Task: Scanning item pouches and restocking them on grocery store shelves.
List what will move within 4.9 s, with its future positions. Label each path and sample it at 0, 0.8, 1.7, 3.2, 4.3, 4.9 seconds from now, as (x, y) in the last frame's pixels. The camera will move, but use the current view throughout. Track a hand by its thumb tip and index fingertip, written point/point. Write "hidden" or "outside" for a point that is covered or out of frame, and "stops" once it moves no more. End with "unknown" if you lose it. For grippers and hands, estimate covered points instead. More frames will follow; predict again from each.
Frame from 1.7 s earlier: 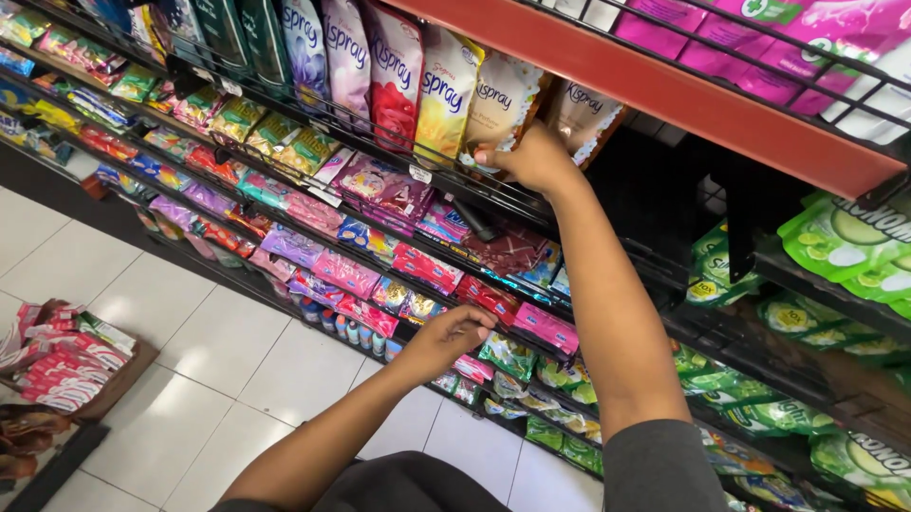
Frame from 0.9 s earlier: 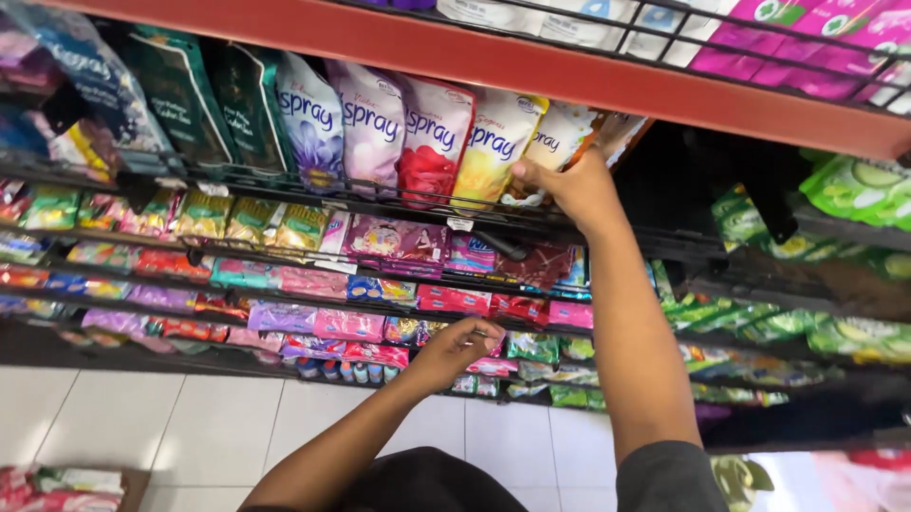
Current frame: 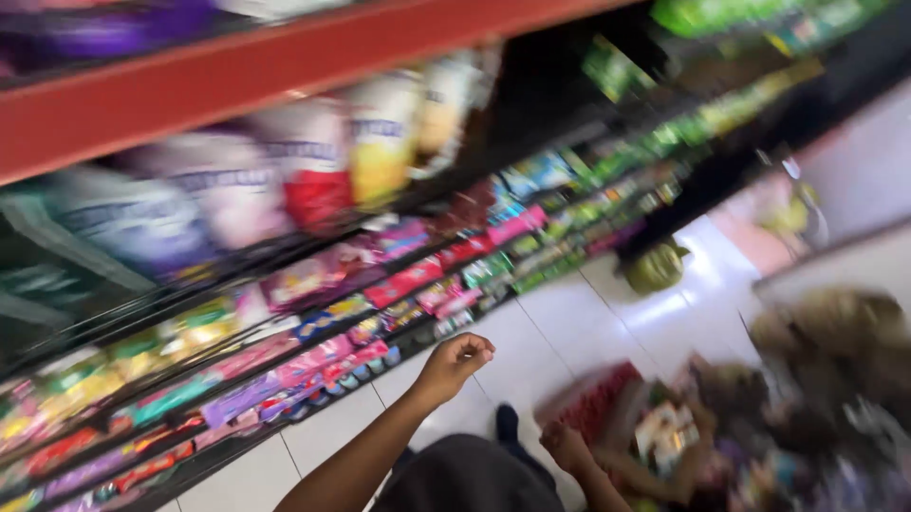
gold Kispray pouch: hidden (655, 431) (655, 431) (593, 432) (486, 393) (415, 380)
left hand: (489, 355)/(485, 357) (586, 394)/(584, 402) (603, 399)/(590, 400) (590, 373)/(592, 358) (446, 401)/(444, 390) (439, 418)/(431, 387)
right hand: (544, 432)/(547, 430) (629, 453)/(629, 458) (663, 450)/(666, 454) (686, 396)/(679, 384) (496, 394)/(496, 389) (481, 427)/(456, 415)

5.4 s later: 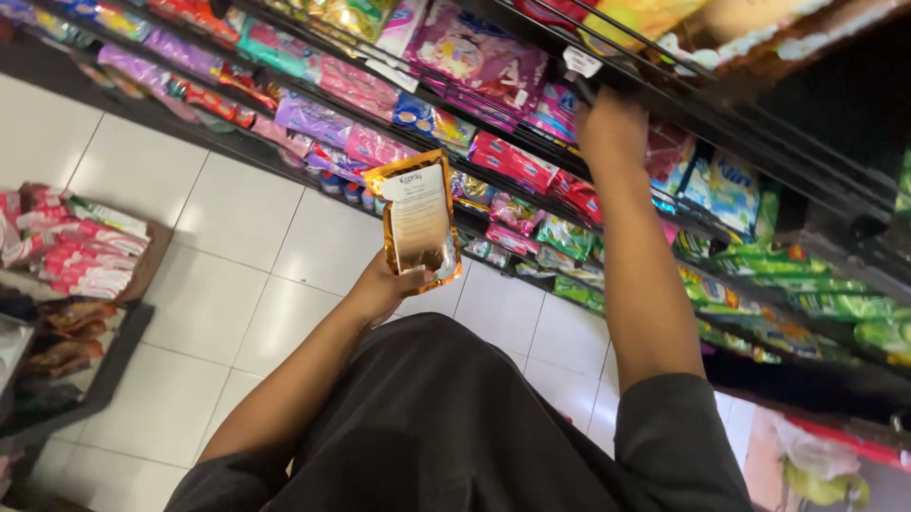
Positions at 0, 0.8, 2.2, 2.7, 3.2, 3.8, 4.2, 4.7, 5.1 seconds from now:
gold Kispray pouch: (419, 219) (358, 176) (451, 241) (475, 229) (461, 210) (446, 164) (655, 240) (860, 72) (801, 22)
black handheld barcode scanner: (585, 90) (457, 303) (491, 308) (549, 300) (601, 137) (608, 104) stops
left hand: (429, 276)/(431, 240) (387, 261)/(379, 195) (418, 298)/(454, 257) (450, 288)/(482, 246) (448, 274)/(471, 225) (450, 215)/(452, 177) (555, 215)/(600, 145) (575, 185)/(600, 164) (591, 211)/(608, 193)
right hand: (577, 105)/(602, 90) (455, 333)/(469, 333) (530, 285)/(488, 280) (582, 277)/(544, 272) (603, 169)/(621, 133) (465, 230)/(497, 167) (622, 225)/(629, 215) (836, 101)/(855, 71) (774, 74)/(780, 48)

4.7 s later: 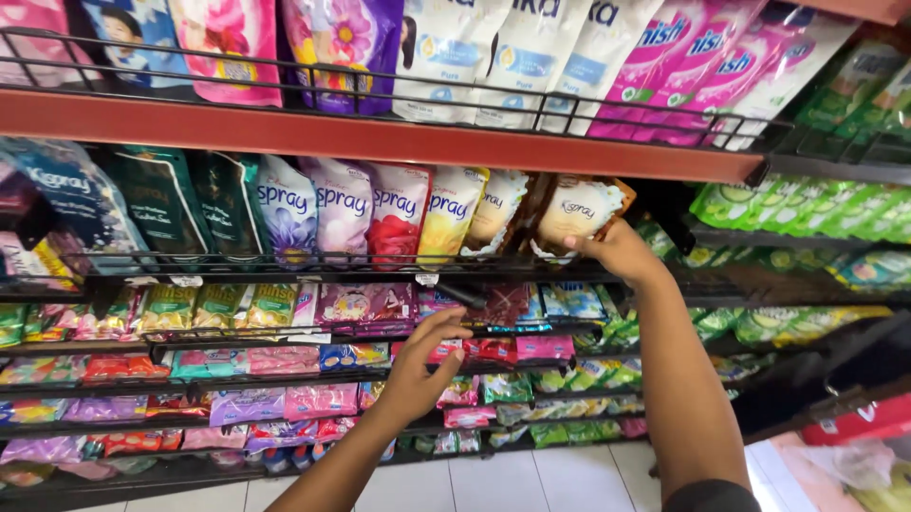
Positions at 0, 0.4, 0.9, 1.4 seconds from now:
gold Kispray pouch: (578, 216) (534, 208) (528, 208) (541, 217)
left hand: (460, 355)/(466, 334) (480, 364)/(483, 348) (471, 372)/(475, 354) (462, 424)/(468, 413)
right hand: (567, 241)/(566, 223) (531, 242)/(528, 227) (517, 242)/(512, 224) (586, 373)/(569, 378)

